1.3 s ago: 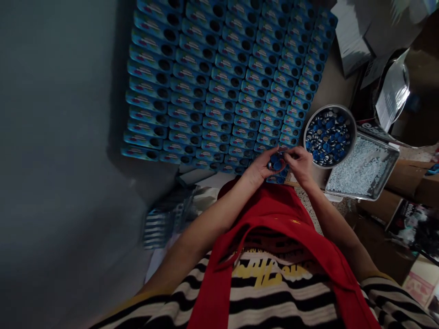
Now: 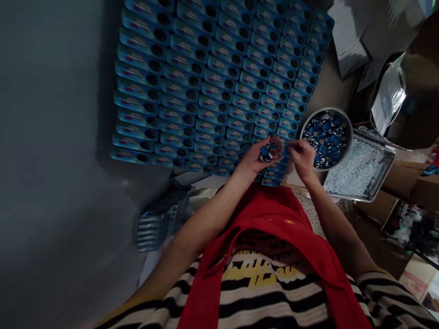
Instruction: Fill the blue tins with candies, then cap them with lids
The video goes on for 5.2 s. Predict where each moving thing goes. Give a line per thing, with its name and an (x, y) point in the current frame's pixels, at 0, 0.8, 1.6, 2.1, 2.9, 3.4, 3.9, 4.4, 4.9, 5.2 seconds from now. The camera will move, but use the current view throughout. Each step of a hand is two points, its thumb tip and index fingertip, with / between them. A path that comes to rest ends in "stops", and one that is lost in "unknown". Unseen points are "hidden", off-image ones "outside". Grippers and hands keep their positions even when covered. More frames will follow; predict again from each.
handful of blue lids: (270, 152) (271, 145) (270, 142) (280, 149) (239, 153) (253, 145) (264, 148) (258, 152) (259, 152) (264, 154)
left hand: (269, 139)/(276, 138) (272, 130)/(280, 129) (268, 123)/(281, 124) (278, 126)/(284, 129) (231, 140)/(239, 130) (241, 132)/(252, 125) (254, 131)/(263, 130) (252, 138)/(261, 132) (243, 133)/(261, 131) (256, 137)/(263, 138)
right hand: (287, 147)/(284, 145) (284, 138)/(279, 135) (296, 125)/(299, 120) (275, 136)/(279, 140) (294, 107)/(293, 104) (275, 106)/(279, 102) (269, 145)/(259, 144) (277, 120)/(274, 118) (267, 117)/(267, 113) (266, 150)/(260, 153)

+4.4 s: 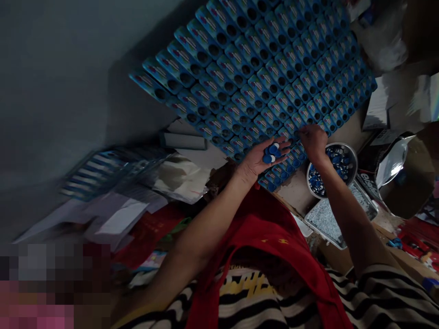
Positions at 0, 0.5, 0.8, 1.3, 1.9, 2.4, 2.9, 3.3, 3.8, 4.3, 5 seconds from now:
handful of blue lids: (272, 153) (273, 153) (276, 158) (268, 159) (271, 168) (259, 171) (257, 164) (252, 164) (246, 156) (253, 156) (246, 149)
left hand: (274, 138)/(284, 137) (270, 130)/(285, 137) (277, 140)/(283, 144) (267, 142)/(280, 144) (272, 146)/(282, 154) (262, 150)/(275, 153) (253, 140)/(269, 142) (253, 141)/(266, 142) (238, 128)/(259, 128) (249, 138)/(266, 134) (234, 129)/(251, 124)
right hand: (301, 135)/(299, 132) (296, 128)/(297, 126) (282, 155)/(275, 154) (294, 138)/(294, 134) (278, 166)/(270, 163) (289, 148)/(286, 145) (282, 144)/(284, 143) (280, 155)/(278, 154) (280, 147)/(284, 142) (254, 165)/(249, 163) (277, 156)/(280, 152)

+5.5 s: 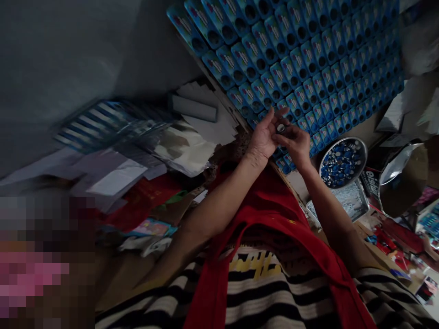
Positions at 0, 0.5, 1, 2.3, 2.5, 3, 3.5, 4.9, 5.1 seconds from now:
round metal bowl of blue lids: (342, 163) (342, 163) (342, 163) (335, 166) (335, 166) (336, 172) (374, 91) (380, 78) (381, 80)
handful of blue lids: (280, 128) (266, 122) (269, 132) hidden hidden hidden hidden hidden hidden
left hand: (270, 106)/(286, 108) (261, 99)/(274, 105) (267, 113)/(277, 121) (303, 150)/(305, 141) (307, 142)/(307, 138) (294, 125)/(290, 123) (348, 70)/(345, 56) (395, 45)/(403, 50) (400, 42)/(403, 45)
right hand: (271, 134)/(278, 134) (287, 148)/(286, 146) (277, 133)/(276, 128) unknown

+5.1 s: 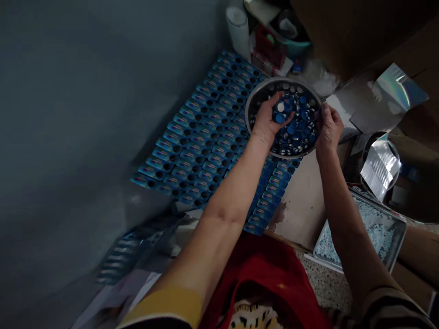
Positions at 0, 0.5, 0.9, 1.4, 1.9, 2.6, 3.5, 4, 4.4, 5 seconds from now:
round metal bowl of blue lids: (285, 119) (287, 119) (276, 106) stops
handful of blue lids: (282, 111) (280, 114) (242, 111) (200, 193) (194, 192) (192, 185) (192, 202) (223, 180) (227, 184) (228, 193)
left hand: (276, 92)/(281, 91) (277, 100)/(287, 99) (233, 90)/(255, 95) (199, 178)/(199, 177) (186, 178)/(191, 179) (186, 172)/(188, 172) (184, 190)/(189, 188) (216, 170)/(223, 165) (218, 173)/(227, 169) (228, 183)/(231, 178)
right hand: (324, 102)/(319, 106) (314, 133)/(310, 135) (288, 184)/(289, 179) (262, 168)/(261, 166) (274, 153)/(274, 152) (254, 153)/(258, 149) (240, 199)/(236, 198) (254, 158)/(251, 157) (242, 157)/(245, 154) (246, 171)/(245, 169)

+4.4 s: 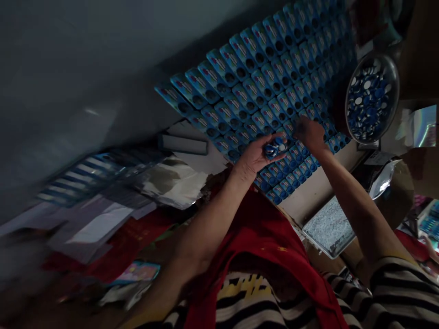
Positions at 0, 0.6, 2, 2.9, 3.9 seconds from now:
handful of blue lids: (275, 148) (275, 157) (260, 165) (260, 175) (261, 173)
left hand: (272, 134)/(281, 134) (280, 149)/(284, 145) (263, 154)/(270, 152) (262, 163)/(271, 160) (260, 149)/(271, 155)
right hand: (292, 127)/(294, 126) (294, 144)/(291, 140) (286, 146)/(284, 145) (279, 158)/(277, 155) (262, 168)/(259, 166)

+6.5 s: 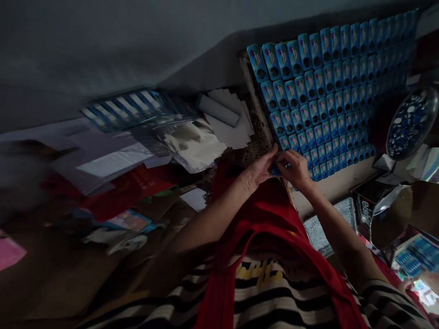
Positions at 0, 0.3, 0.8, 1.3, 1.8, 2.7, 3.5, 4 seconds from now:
handful of blue lids: (275, 169) (261, 167) (268, 148) (300, 150) (311, 130) (317, 126) (306, 126) (305, 141)
left hand: (278, 145)/(286, 155) (264, 148)/(273, 151) (274, 140)/(280, 133) (306, 143)/(310, 138) (319, 120)/(321, 117) (328, 118)/(322, 121) (308, 110)/(317, 114) (307, 138)/(313, 131)
right hand: (280, 159)/(278, 161) (291, 152)/(290, 151) (290, 147)/(292, 145) (310, 148)/(309, 146) (346, 117)/(344, 115) (331, 117)/(328, 118) (328, 108)/(329, 106) (312, 137)/(312, 137)

